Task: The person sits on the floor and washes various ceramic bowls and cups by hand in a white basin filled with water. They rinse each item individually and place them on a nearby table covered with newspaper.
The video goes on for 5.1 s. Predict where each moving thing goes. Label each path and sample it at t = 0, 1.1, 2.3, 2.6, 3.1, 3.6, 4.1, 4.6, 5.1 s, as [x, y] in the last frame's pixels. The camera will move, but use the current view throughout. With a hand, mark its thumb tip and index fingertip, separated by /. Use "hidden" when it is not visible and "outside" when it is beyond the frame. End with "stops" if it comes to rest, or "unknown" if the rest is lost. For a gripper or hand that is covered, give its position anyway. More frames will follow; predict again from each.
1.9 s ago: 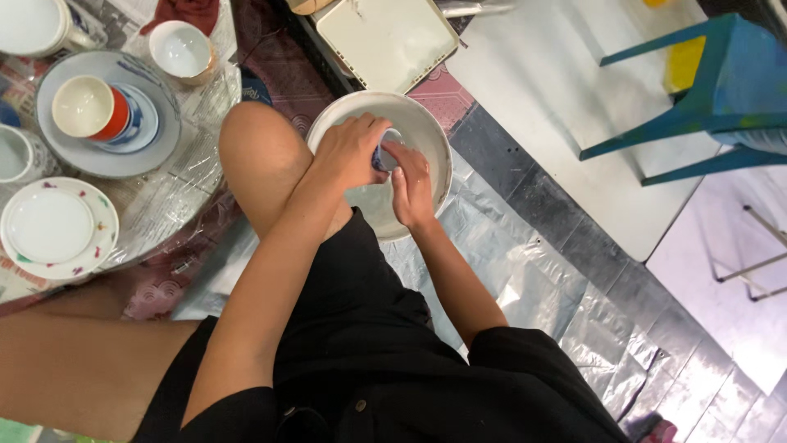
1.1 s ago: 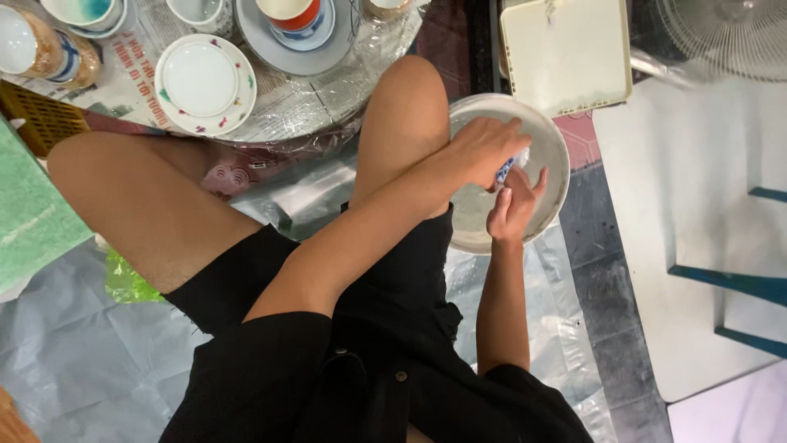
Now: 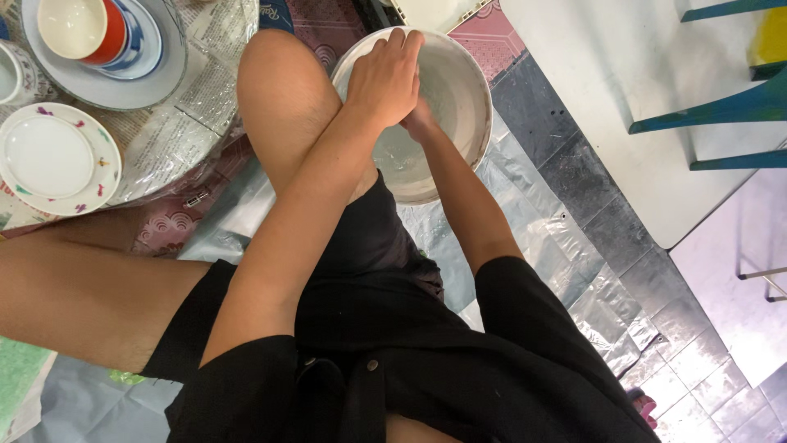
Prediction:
blue and white patterned cup: hidden [427, 101] [364, 92] [412, 99] [256, 116] outside outside outside outside
left hand: [413, 75]/[414, 44] [414, 136]/[433, 68] [388, 85]/[383, 73] [408, 77]/[406, 70] [293, 162]/[223, 59] outside outside outside [62, 212]/outside
right hand: [400, 83]/[390, 89] [427, 134]/[421, 120] [437, 126]/[445, 94] [425, 134]/[428, 102] [403, 90]/[413, 46] [86, 176]/[5, 110] [41, 225]/outside [34, 203]/outside [35, 205]/outside

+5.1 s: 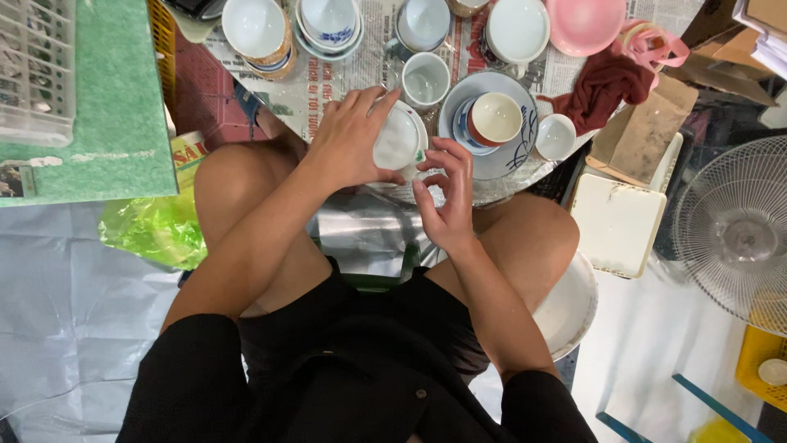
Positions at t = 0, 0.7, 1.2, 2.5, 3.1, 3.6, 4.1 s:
small plain white saucer: [391, 137] [409, 157] [577, 261] hidden hidden [506, 254] [497, 256]
left hand: [398, 186]/[394, 89] [415, 202]/[422, 115] [460, 257]/[472, 207] [608, 330]/[646, 333] [618, 329]/[654, 324] [607, 345]/[645, 335] [594, 342]/[630, 328]
right hand: [417, 183]/[430, 154] [433, 169]/[448, 130] [612, 270]/[599, 246] [528, 280]/[529, 267] [512, 266]/[511, 262] [508, 273]/[516, 266] [515, 272]/[511, 266]

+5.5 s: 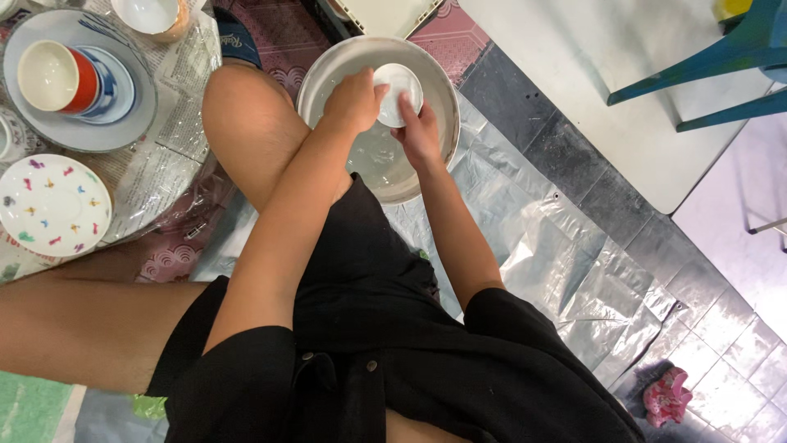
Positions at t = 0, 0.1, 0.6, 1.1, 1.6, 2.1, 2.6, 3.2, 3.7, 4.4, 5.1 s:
small plain white saucer: [396, 95] [396, 93] [384, 79] [377, 98] [396, 77] [405, 89] [388, 99] [394, 92] [397, 93] [381, 96] [379, 84]
left hand: [384, 87]/[368, 82] [377, 94]/[367, 83] [366, 107]/[366, 93] [363, 105]/[360, 90] [395, 74]/[372, 62] [387, 91]/[378, 70] [369, 107]/[370, 88] [386, 92]/[369, 68] [386, 106]/[379, 78] [357, 106]/[360, 97] [381, 92]/[352, 64]
right hand: [405, 95]/[398, 93] [410, 93]/[399, 92] [397, 82]/[393, 66] [389, 89]/[386, 88] [407, 76]/[403, 69] [410, 88]/[416, 76] [383, 103]/[387, 90] [398, 82]/[401, 83] [401, 93]/[407, 82] [382, 99]/[384, 91] [388, 74]/[383, 71]

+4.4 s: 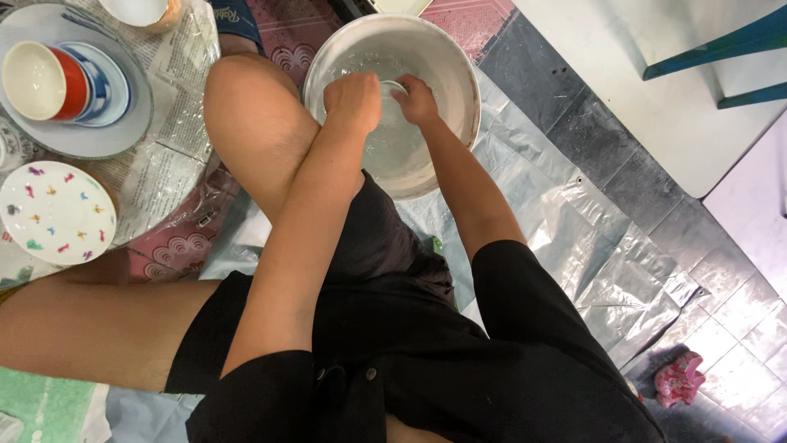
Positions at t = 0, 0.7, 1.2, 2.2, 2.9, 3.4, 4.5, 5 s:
small plain white saucer: [390, 90] [386, 79] [400, 82] [409, 82] [416, 96] [437, 23] outside [6, 255]
left hand: [364, 103]/[367, 93] [389, 88]/[358, 58] [393, 98]/[382, 68] [388, 94]/[400, 55] [388, 105]/[377, 44] [349, 157]/[340, 134] [5, 321]/[48, 314] [10, 279]/[47, 277]
right hand: [391, 92]/[393, 83] [396, 68]/[391, 65] [402, 73]/[399, 72] [419, 73]/[416, 65] [432, 76]/[437, 62] [445, 19]/[446, 4] [107, 273]/[130, 275] [107, 230]/[140, 248]

